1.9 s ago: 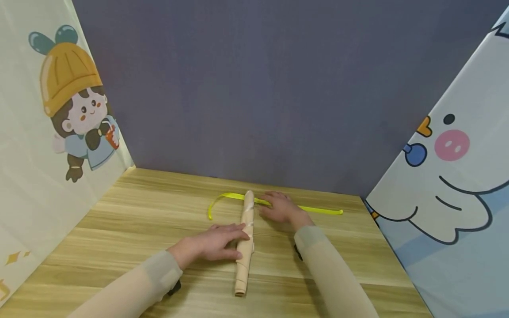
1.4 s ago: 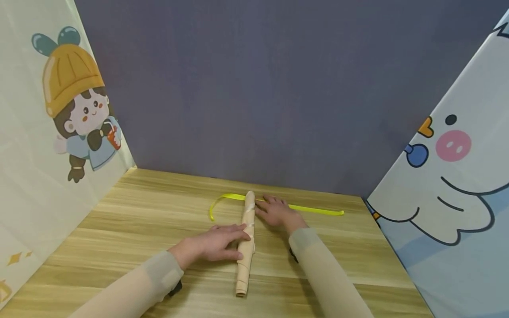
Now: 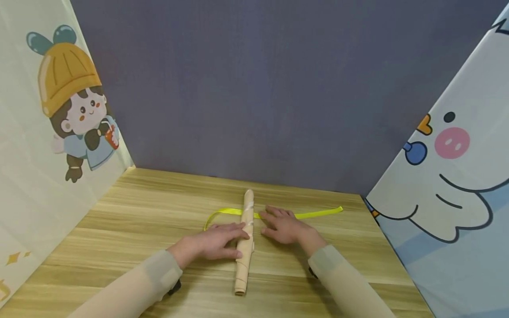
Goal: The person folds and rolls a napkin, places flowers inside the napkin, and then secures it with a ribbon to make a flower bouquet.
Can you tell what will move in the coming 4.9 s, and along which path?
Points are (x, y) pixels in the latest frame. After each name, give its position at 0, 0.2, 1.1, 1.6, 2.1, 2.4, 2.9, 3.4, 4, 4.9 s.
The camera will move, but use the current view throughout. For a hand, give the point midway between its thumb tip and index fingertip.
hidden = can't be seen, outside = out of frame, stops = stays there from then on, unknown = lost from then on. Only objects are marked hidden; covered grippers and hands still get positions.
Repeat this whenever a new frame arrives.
left hand: (246, 248) (246, 248) (244, 236) (240, 234) unknown

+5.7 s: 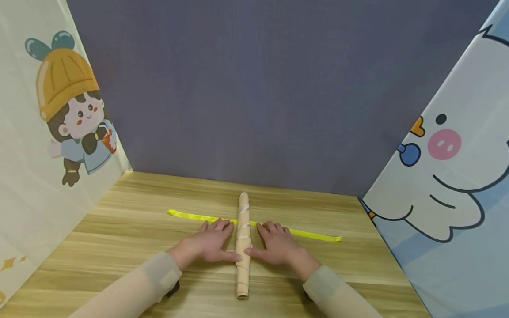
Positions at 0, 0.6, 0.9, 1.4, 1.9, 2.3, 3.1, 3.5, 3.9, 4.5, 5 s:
left hand: (238, 242) (237, 242) (238, 239) (239, 238) (247, 241) (247, 241) (246, 241) (247, 242) (245, 242) (241, 244) (233, 231)
right hand: (253, 238) (254, 242) (255, 240) (256, 238) (253, 243) (253, 244) (253, 244) (258, 244) (259, 245) (261, 246) (273, 239)

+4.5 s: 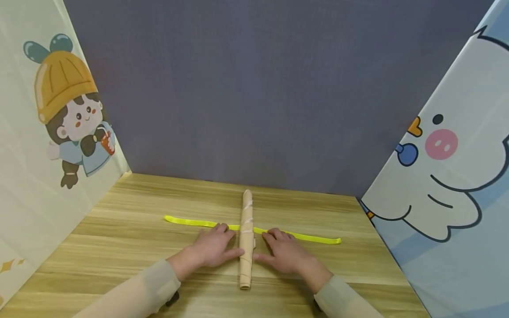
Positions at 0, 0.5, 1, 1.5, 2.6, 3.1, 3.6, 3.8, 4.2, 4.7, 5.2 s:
left hand: (240, 244) (231, 232) (207, 221) (209, 224) (210, 228) (209, 229) (208, 230) (209, 231) (208, 232) (218, 225) (214, 220)
right hand: (260, 247) (272, 240) (303, 237) (297, 237) (296, 237) (297, 237) (297, 238) (297, 238) (297, 238) (298, 231) (300, 232)

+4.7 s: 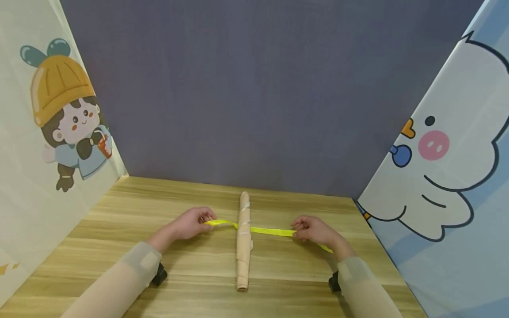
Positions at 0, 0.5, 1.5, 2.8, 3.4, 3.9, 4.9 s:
left hand: (215, 227) (211, 222) (205, 225) (225, 213) (229, 211) (233, 215) (233, 210)
right hand: (295, 232) (297, 233) (296, 235) (270, 209) stops

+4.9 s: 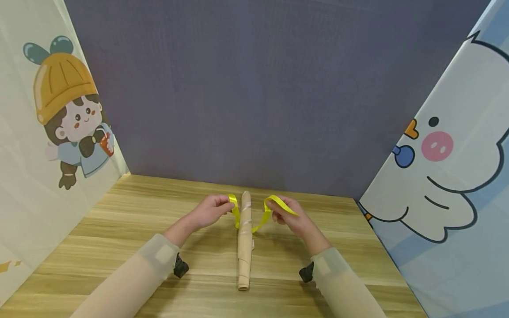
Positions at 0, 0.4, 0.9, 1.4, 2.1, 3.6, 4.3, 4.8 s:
yellow ribbon: (254, 227) (255, 226) (254, 227) (255, 222) (251, 213) (249, 208) stops
left hand: (235, 210) (239, 210) (242, 207) stops
right hand: (268, 207) (268, 205) (267, 201) (264, 200) (251, 199) (262, 206) (268, 196) (264, 203)

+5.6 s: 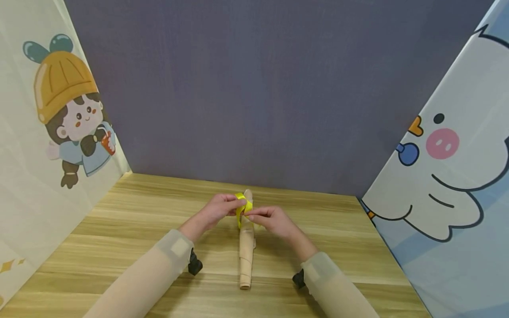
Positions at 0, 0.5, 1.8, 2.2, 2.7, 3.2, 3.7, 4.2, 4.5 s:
left hand: (247, 206) (247, 208) (248, 208) (248, 208) (248, 208) (249, 207) (249, 206) (242, 207) (236, 210)
right hand: (248, 217) (253, 217) (253, 211) (253, 212) (254, 212) (255, 209) (259, 209) (267, 209) (274, 211)

